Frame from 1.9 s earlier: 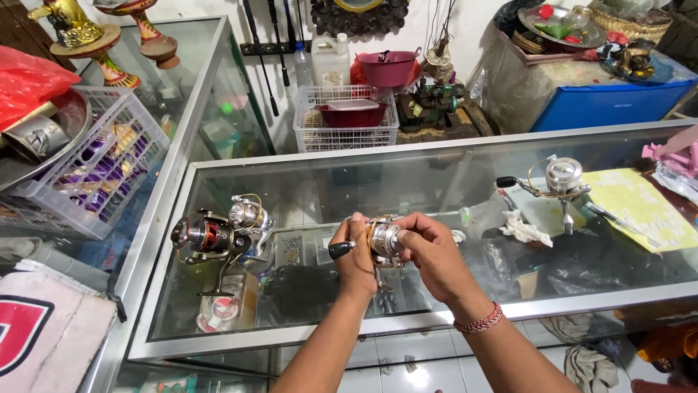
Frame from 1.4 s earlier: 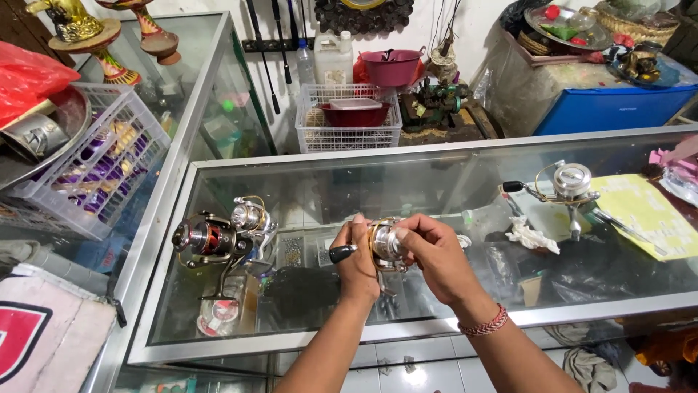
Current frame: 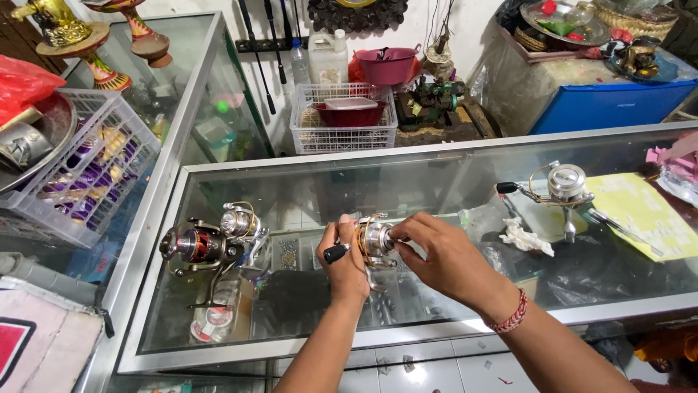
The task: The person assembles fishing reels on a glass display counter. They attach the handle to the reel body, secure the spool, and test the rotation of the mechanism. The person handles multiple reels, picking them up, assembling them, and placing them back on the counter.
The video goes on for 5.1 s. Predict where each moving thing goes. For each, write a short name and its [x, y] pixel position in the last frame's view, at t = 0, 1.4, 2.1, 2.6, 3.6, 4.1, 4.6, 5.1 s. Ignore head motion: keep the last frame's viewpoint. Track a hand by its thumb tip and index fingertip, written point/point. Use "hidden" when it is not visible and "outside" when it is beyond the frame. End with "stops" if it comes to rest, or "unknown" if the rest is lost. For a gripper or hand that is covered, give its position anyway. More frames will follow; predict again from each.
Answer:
silver fishing reel body with gold bail and black handle: [363, 245] [348, 244] [371, 256] [368, 252] [365, 254] [378, 258] [382, 254] [387, 256]
silver reel spool: [375, 238] [350, 235] [381, 249] [422, 228] [428, 228] stops
left hand: [349, 220]/[362, 227] [330, 221]/[345, 234] [352, 234]/[366, 245] [349, 239]/[357, 245] [350, 248]/[375, 238] [368, 243]/[394, 236] [376, 241]/[392, 236] [379, 242]/[398, 237]
right hand: [401, 247]/[394, 239] [450, 258]/[443, 251] [385, 269]/[392, 236] [414, 239]/[419, 215] [385, 269]/[383, 255] [397, 266]/[395, 258] [400, 263]/[401, 258] [405, 263]/[409, 263]

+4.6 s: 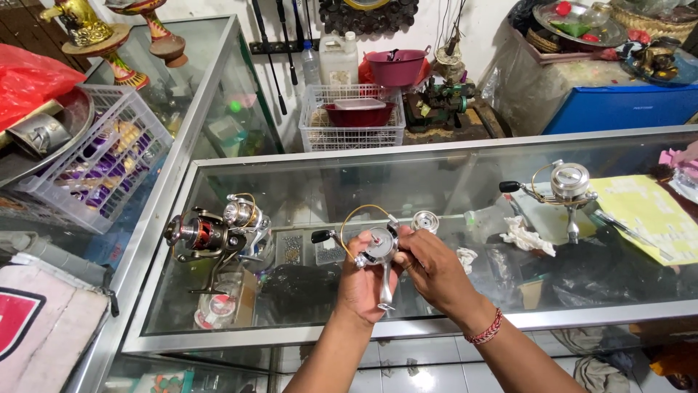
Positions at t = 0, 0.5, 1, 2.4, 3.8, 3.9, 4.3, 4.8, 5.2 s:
left hand: [371, 233]/[388, 229] [373, 232]/[392, 229] [378, 228]/[391, 232] [364, 229]/[397, 222] [363, 229]/[392, 218] [364, 230]/[391, 220] [361, 224]/[385, 213] [365, 223]/[383, 217] [369, 221]/[388, 213]
right hand: [393, 254]/[396, 250] [398, 255]/[404, 255] [397, 253]/[406, 260] [395, 255]/[399, 251] [404, 250]/[398, 232] [402, 250]/[393, 237] [407, 242]/[395, 228] [406, 249]/[392, 234] [409, 248]/[396, 230]

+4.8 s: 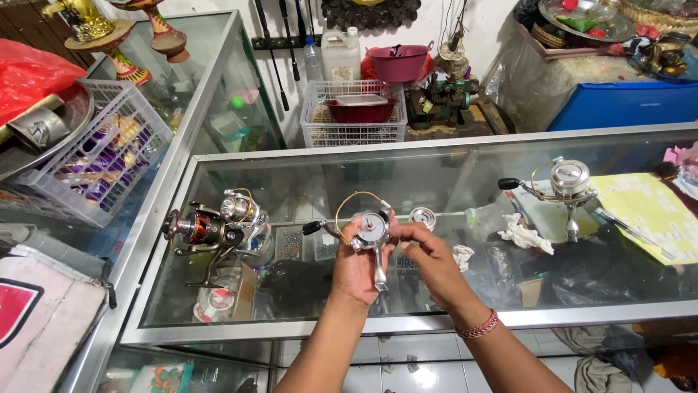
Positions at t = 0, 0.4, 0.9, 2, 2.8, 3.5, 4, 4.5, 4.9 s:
right hand: [401, 245]/[388, 230] [405, 245]/[393, 226] [407, 246]/[394, 224] [404, 259]/[392, 229] [414, 255]/[399, 226] [400, 232]/[395, 222] [396, 238]/[403, 196] [404, 241]/[403, 197] [406, 239]/[406, 196]

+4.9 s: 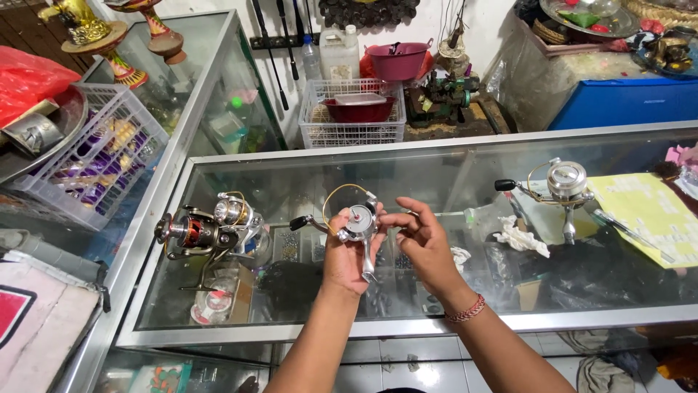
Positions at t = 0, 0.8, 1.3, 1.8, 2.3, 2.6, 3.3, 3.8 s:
left hand: [347, 213]/[362, 212] [349, 211]/[366, 206] [353, 209]/[371, 202] [355, 207]/[381, 202] [357, 206]/[376, 200] [359, 208]/[374, 203] stops
right hand: [398, 242]/[398, 199] [397, 249]/[400, 199] [401, 243]/[405, 196] [387, 238]/[384, 223] [396, 238]/[388, 220] [394, 240]/[386, 218] [399, 242]/[401, 200] [393, 241]/[386, 218]

